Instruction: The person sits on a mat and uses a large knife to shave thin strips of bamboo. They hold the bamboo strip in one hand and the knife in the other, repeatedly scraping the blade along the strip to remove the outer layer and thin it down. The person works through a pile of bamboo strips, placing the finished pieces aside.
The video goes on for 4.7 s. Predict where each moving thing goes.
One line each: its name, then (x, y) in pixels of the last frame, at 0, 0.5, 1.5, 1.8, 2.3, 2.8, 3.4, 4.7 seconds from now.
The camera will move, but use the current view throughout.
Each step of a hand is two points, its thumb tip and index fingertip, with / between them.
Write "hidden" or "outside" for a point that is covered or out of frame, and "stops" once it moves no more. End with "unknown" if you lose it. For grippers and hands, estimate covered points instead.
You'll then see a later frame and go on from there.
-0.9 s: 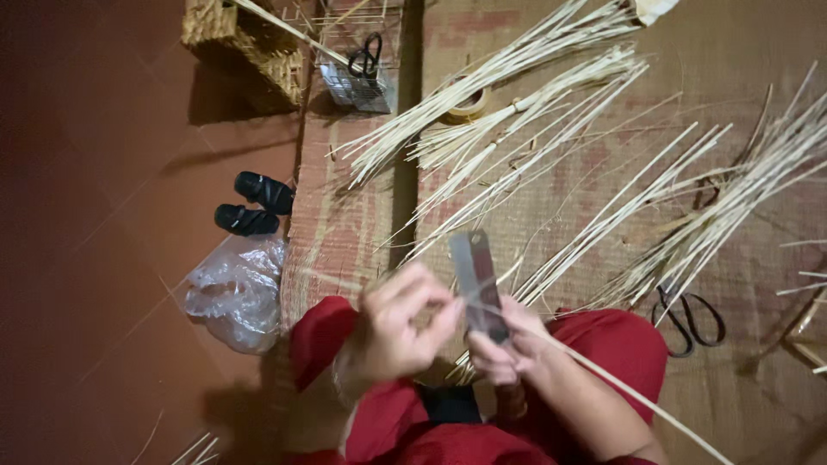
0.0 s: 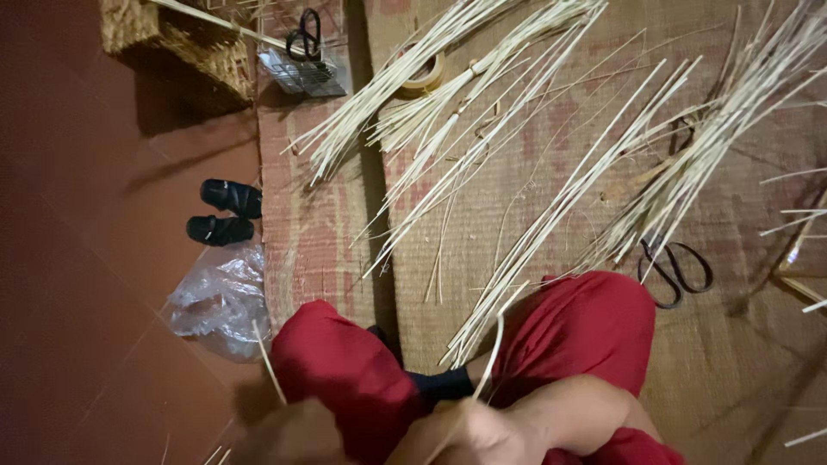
large knife with wooden handle: (486, 308) (505, 309) (487, 216) (495, 207) (517, 196) (457, 268) (497, 218) (580, 183)
thin bent bamboo strip: (492, 358) (461, 365) (422, 273) (426, 267) (417, 281) (354, 275) (354, 140) hidden
left hand: (396, 429)/(360, 418) (400, 362)/(362, 369) (403, 278)/(387, 282) (417, 264)/(413, 257) (395, 269)/(389, 271) (358, 220)/(362, 222) (355, 155)/(354, 157) (310, 149)/(310, 135)
right hand: (459, 432)/(414, 445) (538, 298)/(486, 300) (503, 192)/(480, 196) (508, 179)/(490, 188) (522, 167)/(511, 182) (435, 253)/(427, 240) (496, 197)/(472, 193) (602, 150)/(564, 148)

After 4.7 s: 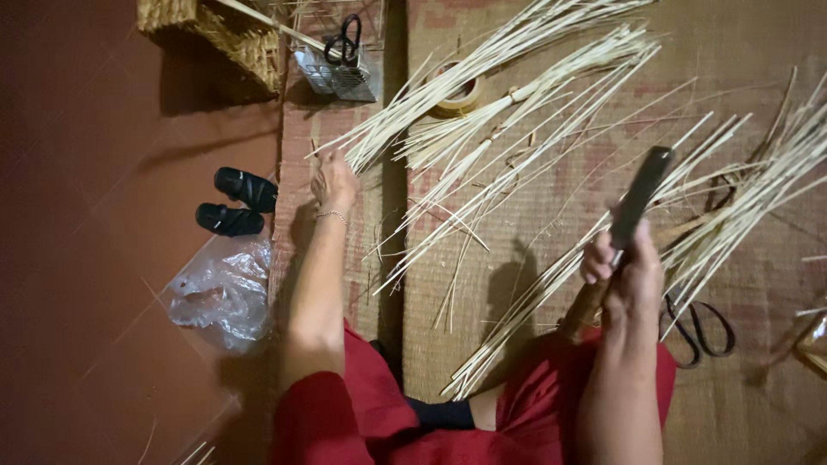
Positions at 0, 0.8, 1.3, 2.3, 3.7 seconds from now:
large knife with wooden handle: (619, 245) (650, 240) (640, 236) (641, 236) (633, 231)
long thin bamboo strip: hidden hidden hidden (555, 129) (589, 197)
left hand: (344, 162)/(345, 148) (463, 191)/(464, 186) (474, 206)/(478, 206) (511, 228)/(494, 236) (450, 225)/(455, 221)
right hand: (647, 217)/(607, 207) (689, 218)/(654, 204) (677, 213)/(635, 203) (676, 212)/(638, 200) (667, 205)/(631, 215)

